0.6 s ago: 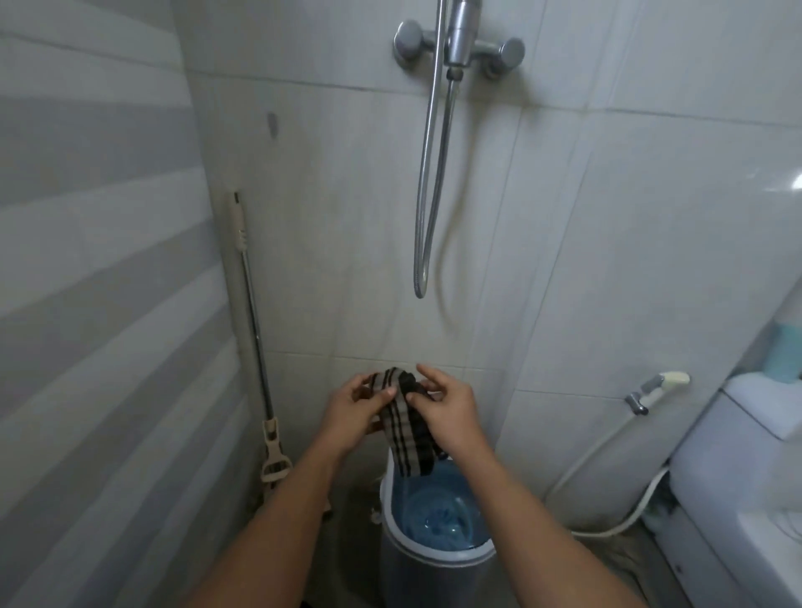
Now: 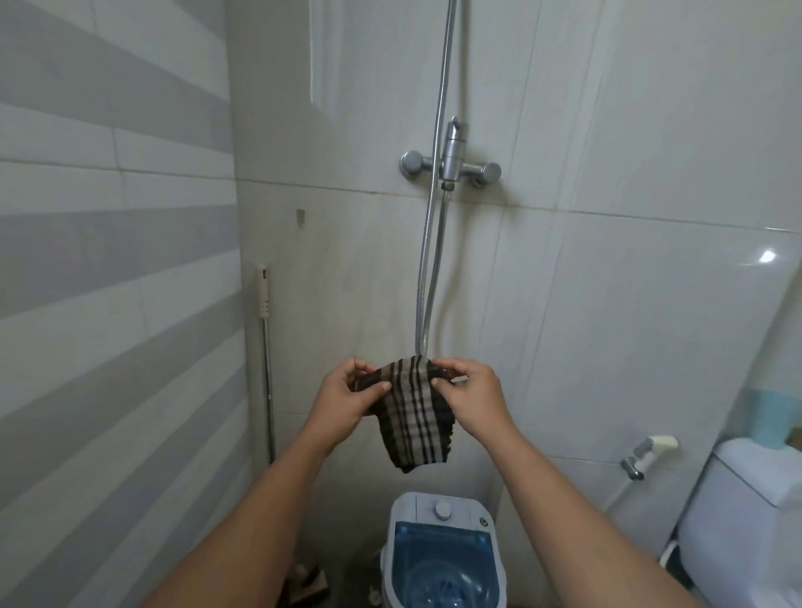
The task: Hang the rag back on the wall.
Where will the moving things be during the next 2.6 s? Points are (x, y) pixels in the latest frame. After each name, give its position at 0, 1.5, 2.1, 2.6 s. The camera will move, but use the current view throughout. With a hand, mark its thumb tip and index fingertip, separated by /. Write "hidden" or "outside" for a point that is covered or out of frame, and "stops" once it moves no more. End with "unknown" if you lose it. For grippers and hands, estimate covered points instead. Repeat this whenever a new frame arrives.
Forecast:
dark plaid rag: (411, 411) (313, 264) (305, 263) (301, 253)
left hand: (386, 388)/(377, 381) (297, 231)/(300, 226) (287, 241)/(291, 235) (296, 266)/(287, 245)
right hand: (432, 380)/(428, 360) (333, 235)/(328, 224) (325, 248)/(315, 230) (320, 273)/(325, 240)

